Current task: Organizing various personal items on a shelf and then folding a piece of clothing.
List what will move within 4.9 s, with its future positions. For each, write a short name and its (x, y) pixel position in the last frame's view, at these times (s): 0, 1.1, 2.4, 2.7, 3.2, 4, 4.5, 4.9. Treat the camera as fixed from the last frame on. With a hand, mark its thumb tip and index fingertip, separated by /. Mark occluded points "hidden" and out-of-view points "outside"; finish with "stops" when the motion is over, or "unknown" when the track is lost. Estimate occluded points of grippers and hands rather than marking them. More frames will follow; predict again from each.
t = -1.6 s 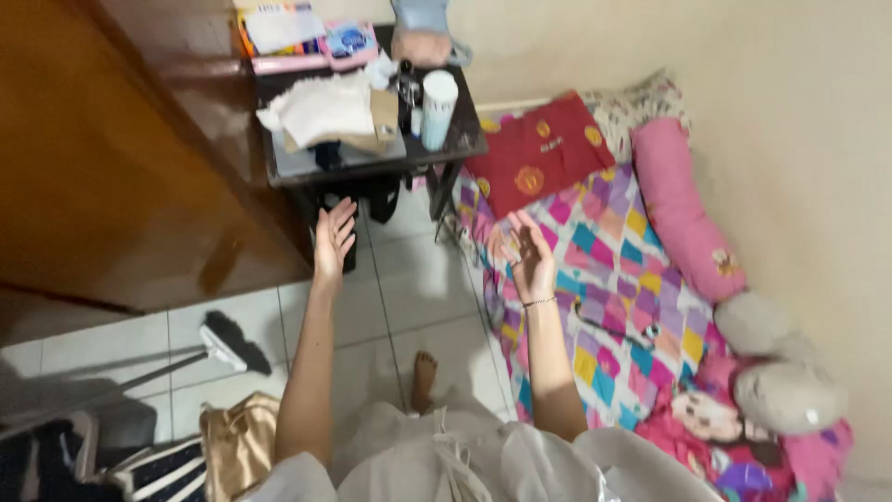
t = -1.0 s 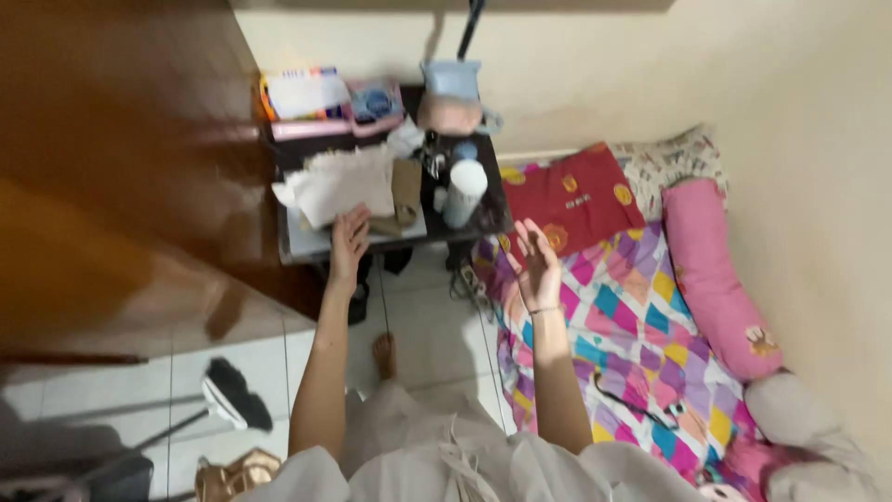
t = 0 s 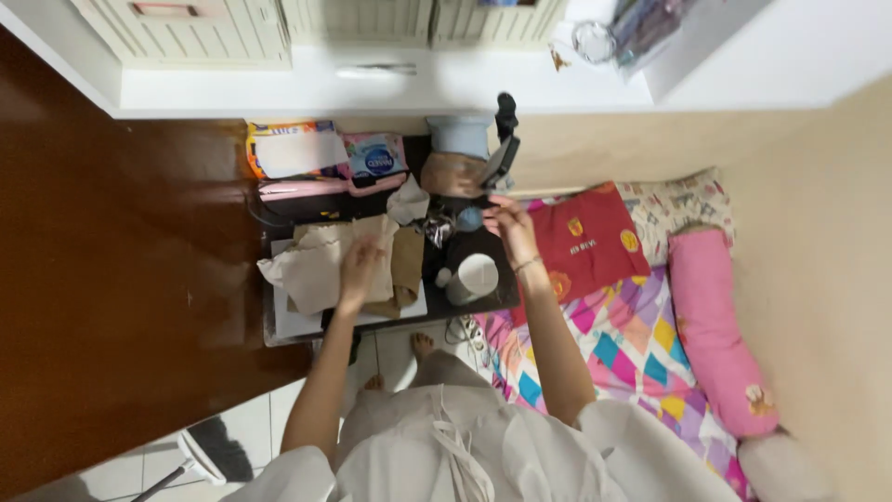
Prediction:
crumpled white tissue: (407, 201) (411, 219) (402, 174) (374, 192) (355, 193) (356, 188) (390, 198) (390, 201)
crumpled silver foil wrapper: (438, 229) hidden (413, 208) (392, 213) (377, 210) (378, 203) (407, 219) (406, 228)
yellow perfume bottle with black cap: (434, 198) (434, 198) (434, 198) (434, 198) (437, 199) (438, 237) (473, 29) (469, 27)
left hand: (373, 243)/(377, 236) (411, 234)/(399, 195) (443, 224)/(405, 174) (412, 218)/(380, 184) (397, 219)/(360, 192) (395, 210)/(365, 188) (422, 228)/(389, 193) (420, 237)/(377, 208)
right hand: (496, 210)/(492, 196) (436, 200)/(420, 209) (437, 213)/(427, 216) (441, 190)/(437, 185) (441, 207)/(434, 177) (440, 249)/(442, 203) (461, 46)/outside (456, 51)/outside

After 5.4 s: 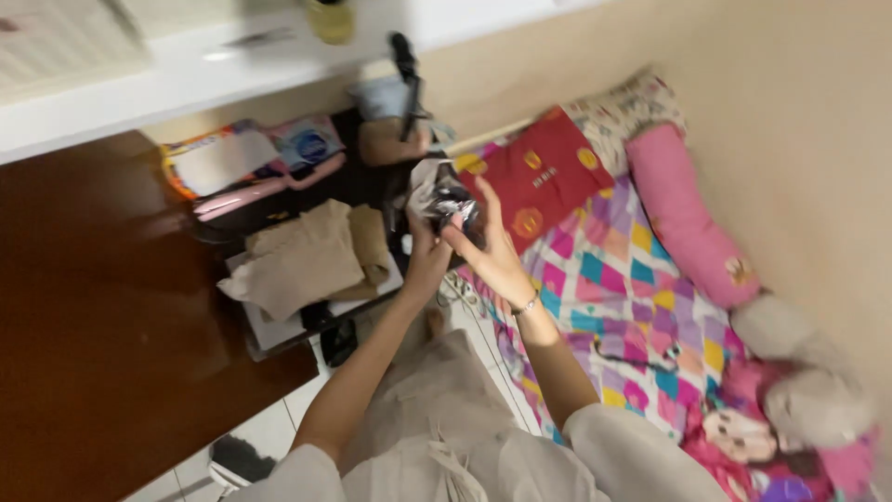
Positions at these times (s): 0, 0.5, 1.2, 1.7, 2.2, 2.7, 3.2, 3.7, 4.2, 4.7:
crumpled white tissue: (424, 184) (493, 225) (406, 341) (409, 333) (392, 347) (372, 354) hidden hidden hidden hidden
crumpled silver foil wrapper: (452, 206) (521, 224) (415, 325) (415, 321) (398, 332) (388, 347) hidden hidden hidden hidden
black plastic bag: (339, 342) (339, 342) (339, 342) (357, 354) (352, 385) (375, 412) (398, 367) (413, 381) (409, 405) (407, 391)
left hand: (456, 219)/(433, 189) (521, 274)/(491, 234) (383, 396)/(369, 392) (373, 353)/(352, 352) (355, 360)/(353, 370) (371, 374)/(324, 379) (410, 360)/(370, 345) (419, 355)/(372, 336) (400, 376)/(352, 356) (378, 375)/(331, 358)
right hand: (449, 233)/(477, 180) (505, 233)/(515, 204) (411, 337)/(404, 317) (412, 329)/(406, 315) (395, 342)/(388, 322) (377, 363)/(370, 343) (412, 336)/(402, 313) (398, 351)/(381, 346) (411, 373)/(377, 362) (390, 359)/(378, 350)

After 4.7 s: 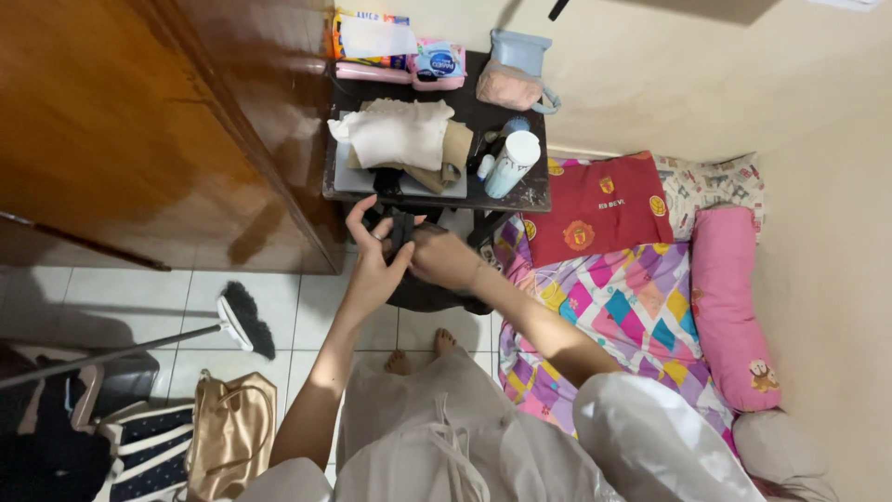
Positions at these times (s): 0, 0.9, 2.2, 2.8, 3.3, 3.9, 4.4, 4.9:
black plastic bag: (425, 279) (384, 278) (364, 311) (353, 315) (324, 313) stops
pale blue tumbler with white lid: (511, 163) (511, 163) (511, 163) (511, 163) (511, 163) (515, 197) (523, 176) (496, 101)
left hand: (410, 243)/(379, 199) (396, 241)/(365, 198) (342, 310)/(329, 311) (342, 318)/(326, 315) (353, 304)/(352, 289) (471, 225)/(469, 208) (516, 213)/(503, 153) (507, 124)/(486, 84)
right hand: (416, 260)/(409, 248) (393, 269)/(373, 252) (387, 283)/(386, 287) (391, 308)/(392, 293) (464, 298)/(459, 290) (503, 211)/(537, 165) (522, 192)/(540, 146) (488, 125)/(497, 87)

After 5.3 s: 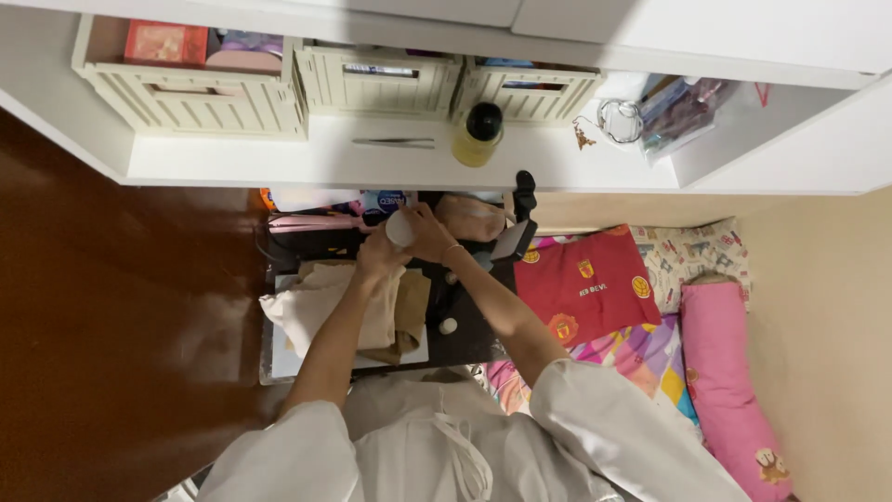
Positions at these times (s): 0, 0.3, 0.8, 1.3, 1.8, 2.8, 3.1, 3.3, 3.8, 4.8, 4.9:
pale blue tumbler with white lid: (400, 231) (398, 227) (378, 236) (381, 237) (370, 238) (364, 246) (396, 232) stops
pink pouch with strap: (471, 218) (471, 218) (451, 214) (446, 224) (438, 217) (417, 199) stops
light blue pouch: hidden hidden hidden hidden hidden (468, 199) (480, 187) (495, 188) (430, 162) hidden hidden
blue hairbrush: (473, 272) (473, 272) (473, 272) (473, 272) (473, 272) (473, 272) (473, 272) (473, 272) (473, 272) (494, 274) (499, 278)
left hand: (414, 250)/(393, 215) (410, 243)/(386, 217) (387, 252)/(362, 226) (388, 254)/(357, 230) (377, 256)/(345, 233) (373, 277)/(332, 242) (413, 302)/(375, 267) (455, 250)/(438, 212) (419, 172)/(388, 138) (410, 275)/(403, 264) (459, 278)/(457, 270)
right hand: (404, 251)/(401, 201) (401, 248)/(396, 198) (466, 222)/(464, 198) (463, 229)/(464, 206) (422, 191)/(425, 172) (486, 186)/(516, 185) (488, 186)/(495, 183) (497, 193)/(514, 180) (446, 163)/(454, 136) (512, 301)/(493, 267) (511, 301)/(503, 264)

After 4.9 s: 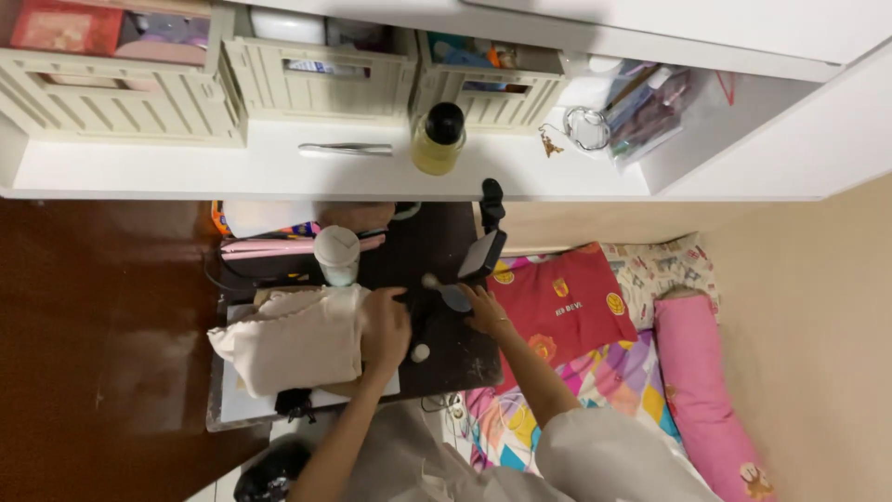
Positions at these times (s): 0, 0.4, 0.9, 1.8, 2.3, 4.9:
yellow perfume bottle with black cap: (438, 139) (438, 139) (438, 139) (426, 126) (419, 131) (406, 139)
blue hairbrush: (453, 296) (458, 291) (483, 288) (325, 155) (322, 151) (339, 151)
left hand: (402, 297)/(399, 288) (442, 302)/(452, 274) (475, 304)/(481, 263) (315, 190)/(310, 123) (292, 172)/(294, 114) outside
right hand: (468, 320)/(458, 282) (455, 312)/(474, 283) (494, 311)/(492, 278) (429, 150)/(441, 79) (422, 147)/(436, 95) (371, 10)/(384, 0)

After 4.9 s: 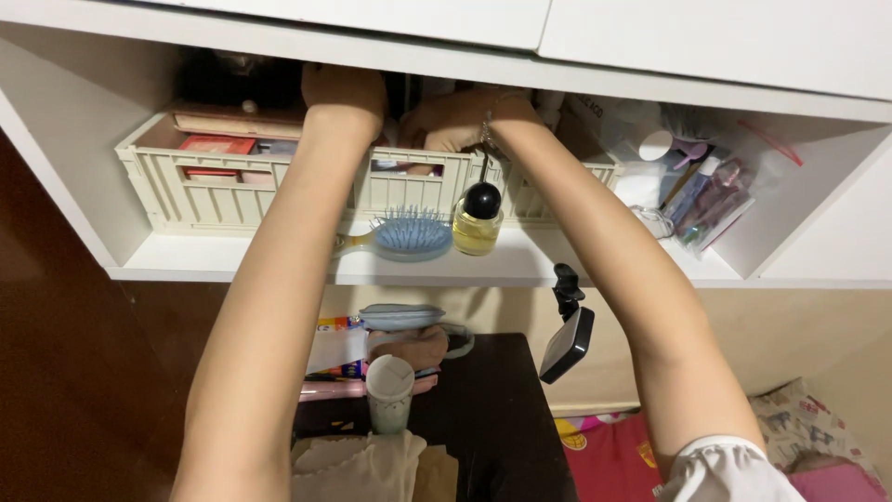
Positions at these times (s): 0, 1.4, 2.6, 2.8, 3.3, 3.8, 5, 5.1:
left hand: (375, 82)/(368, 66) (396, 130)/(382, 118) (445, 157)/(432, 117) (449, 155)/(434, 124) (443, 183)/(425, 149) (446, 202)/(426, 170) (462, 190)/(439, 167) (460, 190)/(445, 170)
right hand: (439, 160)/(449, 154) (457, 144)/(465, 113) (531, 160)/(533, 165) (551, 164)/(552, 171) (554, 170)/(551, 173) (560, 183)/(556, 183) (507, 185)/(482, 159) (503, 181)/(479, 155)

